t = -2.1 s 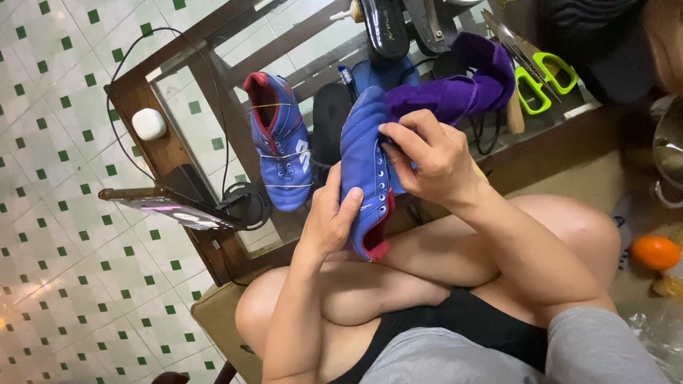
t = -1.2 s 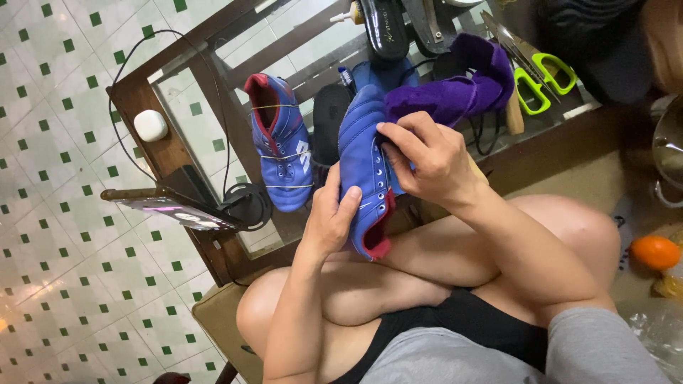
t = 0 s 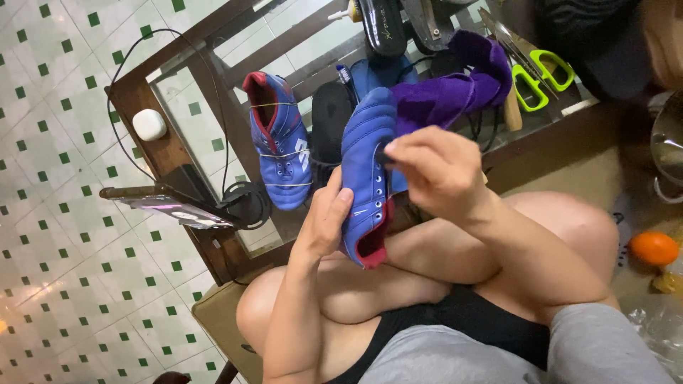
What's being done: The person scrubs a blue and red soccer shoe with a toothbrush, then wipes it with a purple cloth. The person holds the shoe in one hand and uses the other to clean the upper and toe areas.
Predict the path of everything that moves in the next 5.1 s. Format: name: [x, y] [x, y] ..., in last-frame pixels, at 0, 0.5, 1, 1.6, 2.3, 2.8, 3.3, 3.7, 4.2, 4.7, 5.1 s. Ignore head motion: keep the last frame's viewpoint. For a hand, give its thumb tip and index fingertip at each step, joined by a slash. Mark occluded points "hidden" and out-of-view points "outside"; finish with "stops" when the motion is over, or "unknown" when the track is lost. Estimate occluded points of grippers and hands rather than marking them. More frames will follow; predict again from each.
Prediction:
blue and red soccer shoe: [368, 177] [371, 178] [380, 178] [371, 170] [339, 165] [365, 186] [337, 169] [344, 165] [330, 150] [336, 160] [332, 184]
small black sponge: [385, 155] [389, 148] [400, 130] [412, 110] [370, 175] [414, 127] [377, 171] [377, 178] [376, 220] [385, 240] [364, 276]
left hand: [347, 191]/[360, 157] [348, 187]/[364, 152] [355, 192]/[372, 154] [345, 188]/[365, 156] [325, 183]/[338, 151] [332, 191]/[360, 176] [334, 188]/[358, 179] [323, 183]/[341, 174] [305, 164]/[328, 146] [316, 177]/[321, 146] [312, 201]/[331, 163]
right hand: [391, 150]/[386, 155] [392, 145]/[393, 147] [402, 130]/[410, 126] [411, 111]/[423, 106] [374, 173]/[374, 173] [414, 128]/[423, 123] [379, 172]/[379, 168] [382, 172]/[379, 176] [372, 227]/[373, 214] [378, 236]/[377, 228] [364, 274]/[359, 268]

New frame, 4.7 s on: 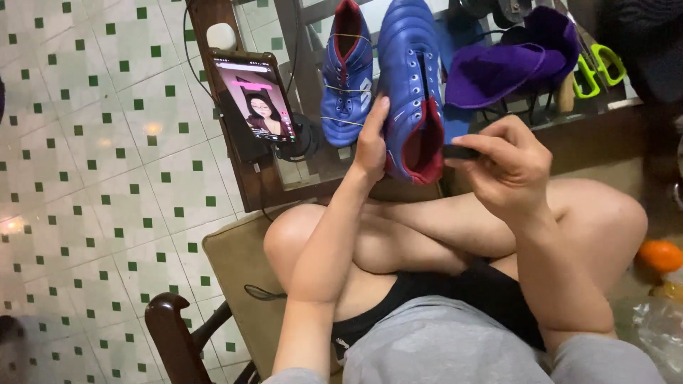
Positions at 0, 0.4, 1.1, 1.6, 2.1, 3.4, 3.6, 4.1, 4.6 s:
blue and red soccer shoe: [412, 91] [415, 99] [414, 108] [411, 103] [421, 106] [411, 101] [409, 106] [407, 111] [412, 103]
small black sponge: [460, 153] [438, 177] [432, 141] [439, 124] [469, 94] hidden hidden hidden hidden
left hand: [392, 100]/[397, 79] [398, 107]/[413, 85] [409, 146]/[419, 86] [421, 152]/[414, 80] [422, 147]/[423, 78] [425, 143]/[400, 84] [417, 144]/[396, 81] stops
right hand: [452, 149]/[456, 138] [437, 176]/[436, 167] [467, 127]/[435, 130] [463, 108]/[447, 114] [506, 69]/[477, 76] [460, 76]/[430, 82] [493, 39]/[466, 44] [492, 39]/[465, 44] [468, 72]/[443, 70]

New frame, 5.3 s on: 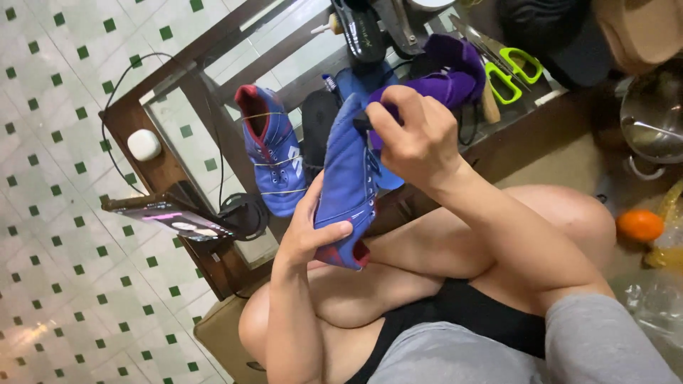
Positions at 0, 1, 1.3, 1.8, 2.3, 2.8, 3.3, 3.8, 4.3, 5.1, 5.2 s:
blue and red soccer shoe: [348, 181] [330, 204] [345, 209] [336, 208] [349, 205] [351, 205] [351, 204] [347, 202] [345, 205] [354, 210] [352, 209]
small black sponge: [362, 124] [343, 166] [337, 181] [351, 159] [346, 166] [340, 174] [334, 183] [340, 171] [348, 165] [336, 177] [343, 159]
left hand: [358, 231]/[342, 163] [289, 201]/[333, 179] [291, 200]/[344, 179] [287, 201]/[351, 169] [313, 189]/[353, 156] [325, 194]/[352, 167] [323, 194]/[345, 170] [319, 182]/[347, 139] [321, 185]/[349, 153] [333, 195]/[351, 167] [336, 190]/[355, 166]
right hand: [398, 109]/[371, 107] [362, 149]/[362, 139] [357, 181]/[342, 185] [360, 147]/[349, 157] [383, 131]/[357, 138] [362, 172]/[339, 174] [352, 185]/[336, 186] [359, 183]/[333, 187] [356, 158]/[347, 155] [366, 173]/[331, 168] [369, 157]/[340, 154]

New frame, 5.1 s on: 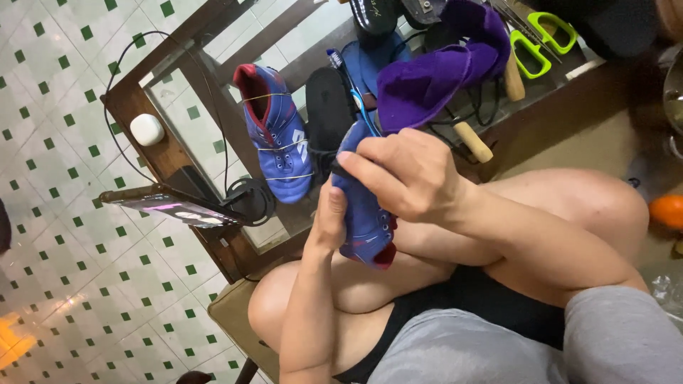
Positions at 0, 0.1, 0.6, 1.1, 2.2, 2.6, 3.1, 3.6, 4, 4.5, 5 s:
small black sponge: [340, 167] [348, 147] [364, 111] [340, 172] hidden hidden hidden hidden hidden hidden hidden
left hand: [340, 183]/[360, 151] [342, 179]/[363, 150] [332, 188]/[364, 138] [335, 176]/[364, 150] [334, 211]/[365, 152] [331, 214]/[363, 152] [335, 210]/[366, 151] [333, 209]/[362, 149] [332, 211]/[360, 148] [334, 208]/[361, 150] [336, 205]/[365, 147]
right hand: [373, 163]/[335, 158] [376, 144]/[345, 141] [367, 112]/[362, 94] [370, 171]/[340, 179] [362, 133]/[351, 132] [369, 134]/[353, 132] stops

